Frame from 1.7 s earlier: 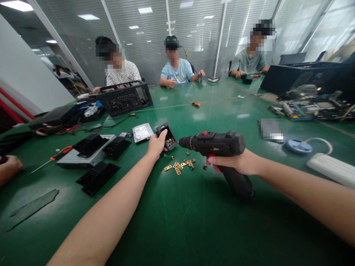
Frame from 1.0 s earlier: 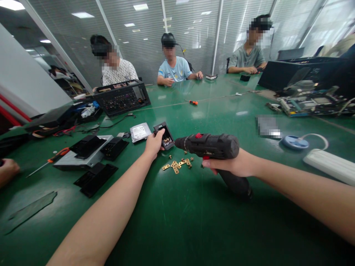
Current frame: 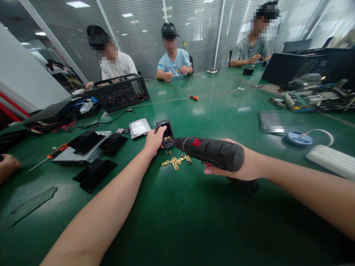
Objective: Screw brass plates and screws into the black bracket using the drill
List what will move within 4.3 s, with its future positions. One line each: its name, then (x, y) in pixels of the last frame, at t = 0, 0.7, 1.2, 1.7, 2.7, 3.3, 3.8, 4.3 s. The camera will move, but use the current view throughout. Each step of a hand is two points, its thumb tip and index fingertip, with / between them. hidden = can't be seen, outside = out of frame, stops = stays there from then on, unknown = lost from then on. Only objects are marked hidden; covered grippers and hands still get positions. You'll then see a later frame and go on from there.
black plastic bracket: (165, 134) (166, 134) (165, 134) (167, 135) (165, 128) (160, 126) (166, 133) (166, 133)
left hand: (166, 127)/(167, 135) (166, 126)/(167, 134) (166, 126)/(167, 134) (168, 127)/(168, 135) (164, 122)/(165, 127) (156, 119)/(158, 124) (165, 123)/(167, 133) (166, 124)/(167, 133)
right hand: (203, 174)/(208, 166) (203, 178)/(209, 168) (204, 183)/(210, 168) (210, 175)/(216, 167) (208, 170)/(197, 155) (207, 172)/(193, 148) (207, 172)/(197, 162) (206, 174)/(198, 163)

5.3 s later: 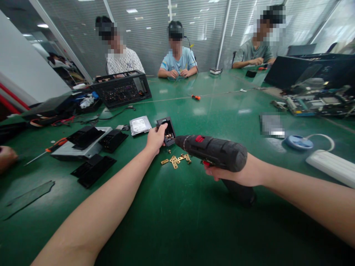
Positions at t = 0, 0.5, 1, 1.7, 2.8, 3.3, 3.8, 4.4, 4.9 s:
right hand: (206, 174)/(207, 170) (206, 173)/(213, 172) (206, 173)/(205, 168) (207, 172)/(209, 170) (206, 173)/(208, 170) (205, 173)/(205, 169) (205, 172)/(201, 165) (206, 172)/(201, 164) (200, 173)/(197, 161)

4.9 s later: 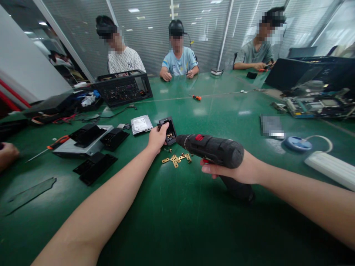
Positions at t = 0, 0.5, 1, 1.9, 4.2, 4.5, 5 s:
black cordless drill: (219, 154) (218, 148) (225, 153) (253, 139) (245, 145) (248, 137) (250, 135)
black plastic bracket: (168, 132) (165, 131) (163, 126) (165, 163) (50, 201) stops
left hand: (168, 123)/(168, 131) (166, 125)/(167, 129) (159, 120)/(160, 125) (170, 171)/(160, 154) (82, 171)/(63, 161) (97, 166)/(84, 154) (101, 131)/(79, 131)
right hand: (200, 172)/(198, 160) (202, 160)/(199, 147) (213, 165)/(212, 159) (239, 145)/(233, 144) (228, 159)/(227, 156) (235, 146)/(232, 142) (240, 141)/(234, 139)

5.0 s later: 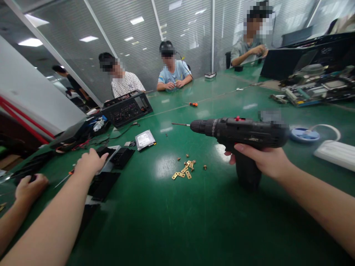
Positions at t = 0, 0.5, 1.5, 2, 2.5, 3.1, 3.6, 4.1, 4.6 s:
black cordless drill: (242, 138) (242, 139) (242, 141) (244, 142) (243, 143) (246, 140) (242, 142) (262, 132) (230, 146)
black plastic bracket: (104, 154) (173, 156) (168, 156) (161, 147) (165, 157) (167, 158) (165, 157) (162, 148) (162, 139)
left hand: (112, 152)/(94, 155) (173, 161)/(168, 151) (162, 150)/(171, 156) (156, 148)/(167, 144) (169, 161)/(169, 149) (170, 168)/(174, 151) (163, 154)/(172, 149) (155, 146)/(168, 145) (156, 135)/(169, 138)
right hand: (232, 147)/(229, 143) (231, 149)/(229, 144) (232, 150)/(230, 146) (232, 151)/(230, 152) (232, 152)/(231, 151) (234, 149)/(233, 148) (229, 154)/(225, 148) (268, 153)/(236, 132) (221, 164)/(204, 153)

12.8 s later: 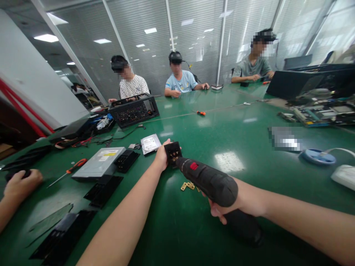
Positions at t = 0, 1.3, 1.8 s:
black cordless drill: (214, 186) (217, 199) (218, 202)
right hand: (215, 222)/(206, 200) (218, 242)/(211, 212) (218, 240)/(205, 203)

